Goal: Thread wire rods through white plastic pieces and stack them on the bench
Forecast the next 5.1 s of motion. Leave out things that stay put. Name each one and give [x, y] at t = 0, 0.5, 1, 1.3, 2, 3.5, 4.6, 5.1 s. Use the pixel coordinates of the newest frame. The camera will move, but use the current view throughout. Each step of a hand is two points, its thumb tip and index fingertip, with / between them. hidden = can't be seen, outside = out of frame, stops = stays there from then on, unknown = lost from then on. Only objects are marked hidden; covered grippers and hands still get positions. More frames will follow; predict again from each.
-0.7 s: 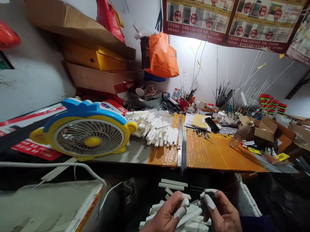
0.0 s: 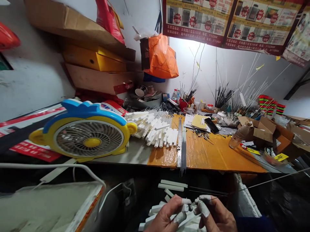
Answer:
white plastic piece: [186, 202] [188, 203] [188, 207] [190, 206] [182, 185] [175, 183] stops
thin wire rod: hidden hidden [231, 193] [224, 194] [211, 191] stops
left hand: [185, 213]/[191, 209] [189, 216]/[192, 215] [187, 218]/[188, 222] [187, 217]/[184, 224] [173, 189]/[181, 188] [169, 213]/[175, 213] [181, 217]/[184, 217] [180, 217]/[183, 216]

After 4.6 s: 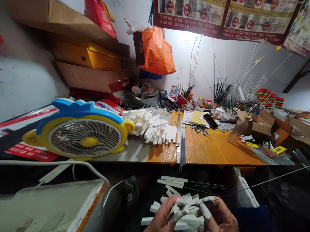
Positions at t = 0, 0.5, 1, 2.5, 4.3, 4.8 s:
white plastic piece: [181, 202] [181, 203] [186, 202] [180, 182] hidden hidden
thin wire rod: hidden hidden [230, 179] [206, 188] hidden hidden
left hand: [181, 210]/[184, 210] [179, 211]/[183, 210] [188, 214]/[183, 219] [173, 180]/[176, 184] [183, 208]/[190, 205] [185, 209]/[190, 207]

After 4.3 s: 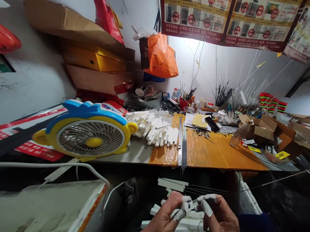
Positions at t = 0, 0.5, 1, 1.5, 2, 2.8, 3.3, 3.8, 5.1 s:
white plastic piece: [186, 200] [187, 201] [187, 202] [187, 202] [186, 202] [181, 183] [178, 182] hidden hidden
white plastic piece: hidden hidden hidden hidden hidden hidden hidden [186, 201] [181, 208]
thin wire rod: hidden hidden [232, 182] [231, 186] [226, 189] hidden hidden hidden hidden
left hand: [185, 211]/[191, 209] [186, 213]/[191, 211] [187, 214]/[190, 217] [187, 218]/[187, 224] [183, 222]/[183, 226] [176, 186]/[183, 181] [174, 187]/[176, 192] [188, 202]/[190, 208] [193, 226]/[182, 222]

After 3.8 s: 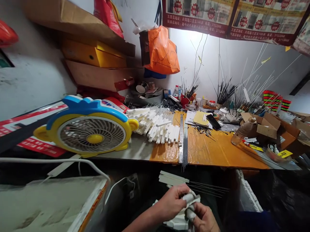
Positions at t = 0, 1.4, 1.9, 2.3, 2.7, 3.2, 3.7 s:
white plastic piece: [187, 198] [182, 204] [181, 204] [183, 205] [183, 204] [184, 202] [181, 179]
thin wire rod: hidden hidden hidden hidden [242, 177] [224, 190] [206, 185]
left hand: [189, 199]/[191, 204] [194, 222]/[183, 218] [190, 218]/[183, 216] [193, 217]/[181, 219] [188, 216]/[177, 216] [184, 212]/[179, 216] [174, 177]/[179, 181]

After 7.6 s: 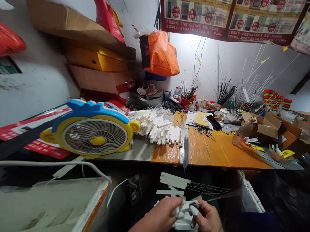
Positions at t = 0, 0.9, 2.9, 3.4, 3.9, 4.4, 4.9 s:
white plastic piece: hidden hidden [180, 190] [180, 194] [182, 199] [182, 201] [185, 194]
thin wire rod: hidden [186, 162] [225, 143] [237, 164] [239, 162] [212, 179] [217, 192]
left hand: [179, 212]/[181, 216] [165, 189]/[174, 184] [179, 201]/[184, 195] [181, 206]/[187, 197] [186, 208]/[186, 211] [185, 210]/[179, 215] [183, 200]/[181, 207]
right hand: [188, 207]/[188, 213] [182, 170]/[186, 176] [193, 170]/[193, 174] [191, 193]/[188, 194] [193, 191]/[194, 201] [190, 195]/[192, 203] [188, 197]/[189, 202]

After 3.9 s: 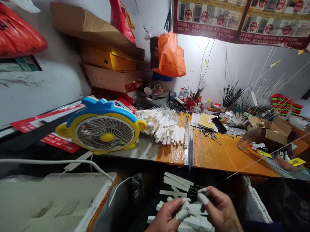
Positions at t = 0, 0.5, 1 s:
thin wire rod: [247, 167] [218, 183] [222, 197]
left hand: [191, 211]/[190, 213] [190, 212]/[182, 217] [186, 202]/[185, 208]
right hand: [198, 194]/[199, 204] [194, 198]/[197, 206] [192, 199]/[192, 204]

